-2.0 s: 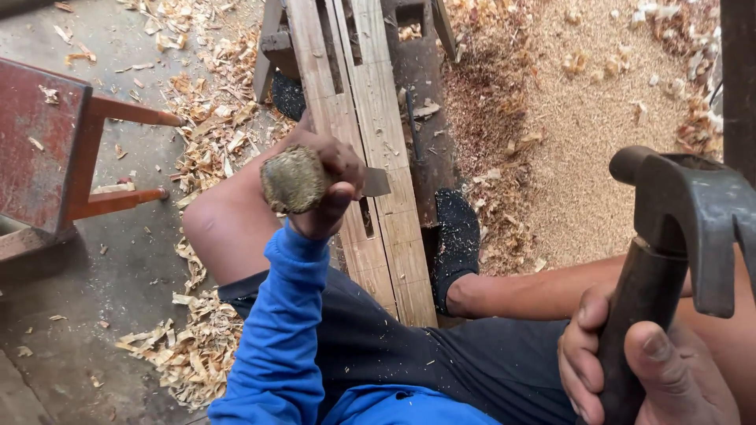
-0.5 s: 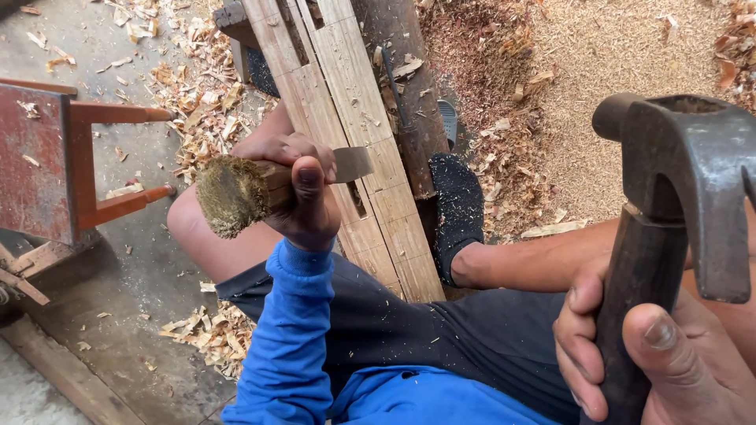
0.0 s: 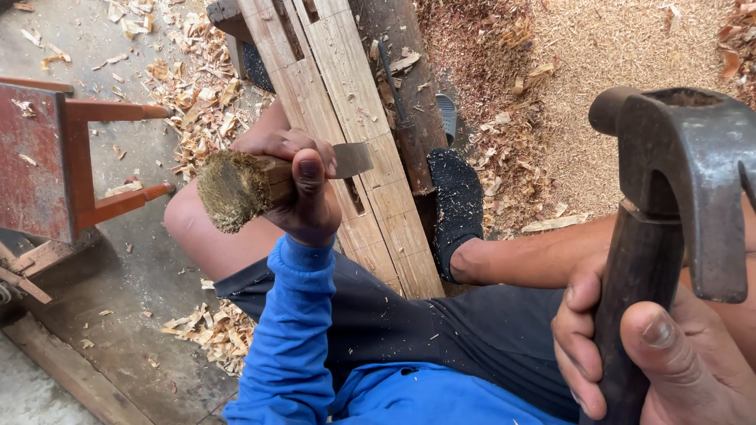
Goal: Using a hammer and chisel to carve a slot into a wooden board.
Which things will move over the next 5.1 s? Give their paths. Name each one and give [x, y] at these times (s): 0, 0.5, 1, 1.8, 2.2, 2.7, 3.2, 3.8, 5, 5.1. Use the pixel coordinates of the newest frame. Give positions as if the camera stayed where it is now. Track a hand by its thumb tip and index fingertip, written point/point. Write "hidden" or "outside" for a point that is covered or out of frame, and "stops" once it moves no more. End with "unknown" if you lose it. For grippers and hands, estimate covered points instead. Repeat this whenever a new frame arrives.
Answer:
claw hammer: [653, 224] [654, 227] [661, 227] [649, 228] [642, 241] [621, 241] [613, 246] [631, 261] hidden [404, 238]
wide chisel with frayed wooden handle: [278, 178] [280, 177] [274, 117] [339, 201] [349, 184] [345, 178] [325, 193] [324, 171] [354, 141] [353, 159]
left hand: [307, 161]/[284, 149] [314, 161]/[287, 148] [309, 95]/[294, 91] [394, 161]/[356, 156] [405, 142]/[379, 147] [400, 139]/[367, 138] [379, 157]/[344, 152] [381, 132]/[353, 133] [395, 137]/[384, 118] [404, 155]/[395, 122]
right hand: [648, 307]/[589, 301] [651, 306]/[589, 301] [656, 312]/[595, 298] [654, 310]/[580, 295] [641, 303]/[568, 293] [625, 298]/[556, 292] [616, 302]/[547, 294] [634, 326]/[554, 309] [577, 326]/[535, 296] [435, 288]/[447, 253]

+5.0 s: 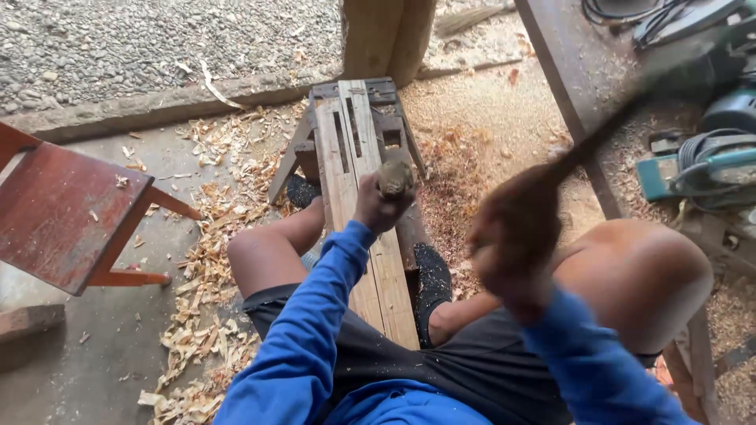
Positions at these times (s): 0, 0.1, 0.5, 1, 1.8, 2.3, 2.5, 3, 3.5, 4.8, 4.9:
claw hammer: [614, 124] [422, 207] [488, 257] [488, 253] [488, 244] [482, 241] [482, 236] [483, 240] [479, 242] [425, 208] [443, 188]
wide chisel with frayed wooden handle: [391, 189] [389, 197] [375, 160] [380, 194] [378, 192] [365, 183] [367, 184] [391, 193] [389, 193] [390, 208] [399, 195]
left hand: [414, 187]/[408, 180] [417, 196]/[414, 181] [406, 156]/[397, 150] [412, 193]/[398, 195] [410, 189]/[396, 184] [385, 173]/[375, 174] [388, 174]/[378, 174] [425, 189]/[406, 183] [420, 190]/[402, 180] [417, 207]/[411, 189] [417, 204]/[410, 184]
right hand: [497, 209]/[482, 216] [436, 231]/[441, 226] [477, 272]/[469, 282] [484, 272]/[470, 282] [485, 261]/[466, 271] [481, 257]/[468, 274] [481, 257]/[468, 274] [482, 256]/[466, 267] [479, 258]/[463, 274] [424, 239]/[445, 225] [438, 244]/[450, 228]

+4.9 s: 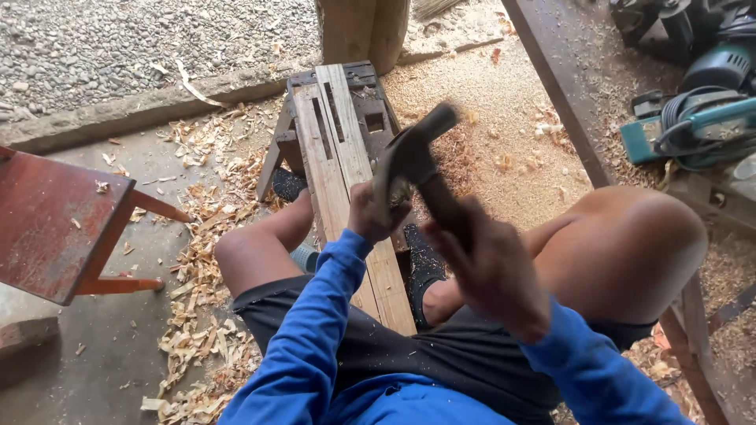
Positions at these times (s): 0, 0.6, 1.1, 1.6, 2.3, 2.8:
claw hammer: [433, 189] [495, 242] [498, 242] [492, 243] [489, 242] [650, 166]
wide chisel with frayed wooden handle: [390, 198] [327, 171] [354, 204] [364, 198] [367, 204] [392, 184]
left hand: [409, 206]/[401, 186] [359, 154]/[342, 150] [384, 198]/[367, 190] [395, 193]/[378, 187] [398, 197]/[374, 186] [419, 184]/[414, 174]
right hand: [430, 246]/[442, 229] [474, 263]/[472, 275] [489, 265]/[476, 277] [485, 264]/[472, 276] [483, 263]/[469, 274] [527, 201]/[512, 209]

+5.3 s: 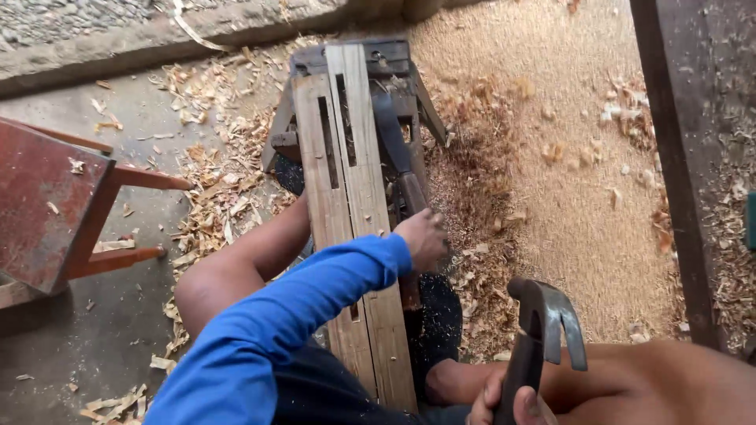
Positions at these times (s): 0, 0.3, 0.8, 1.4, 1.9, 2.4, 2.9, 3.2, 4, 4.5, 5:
claw hammer: [532, 342] [529, 369] [567, 361] [472, 321] [422, 307] [432, 271] [326, 203] [334, 227] [412, 70] [453, 313] [453, 321]
narrow chisel with dark handle: [404, 254] [404, 254] [427, 278] [315, 218] [321, 213] [328, 217] [329, 230] [342, 232] [348, 212] [319, 282] [341, 251]
left hand: [434, 260]/[443, 253] [426, 285]/[423, 273] [442, 291]/[449, 270] [345, 218]/[336, 186] [355, 212]/[353, 212] [362, 217]/[361, 206] [359, 224]/[355, 226] [374, 224]/[374, 220] [370, 209]/[369, 209] [366, 284]/[355, 275] [374, 241]/[372, 239]
right hand: [532, 389]/[494, 398] outside/[471, 417] [576, 396]/[525, 398] [480, 341]/[448, 350] [422, 328]/[407, 337] [417, 309]/[425, 298] [333, 256]/[362, 246] [345, 241]/[362, 222] [371, 161]/[387, 163] [444, 343]/[436, 340] [448, 350]/[438, 349]

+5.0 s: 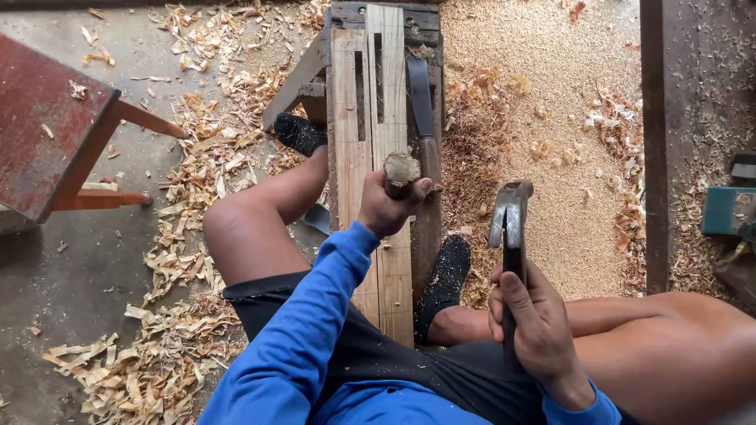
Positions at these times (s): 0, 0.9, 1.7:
claw hammer: [514, 254] [696, 191] [450, 154]
narrow chisel with dark handle: [396, 189] [408, 185] [414, 170]
left hand: [428, 183]/[421, 182] [434, 183]/[428, 177] [435, 166]/[426, 169]
right hand: [512, 278]/[492, 280] [714, 114]/[696, 85] [492, 157]/[514, 153]

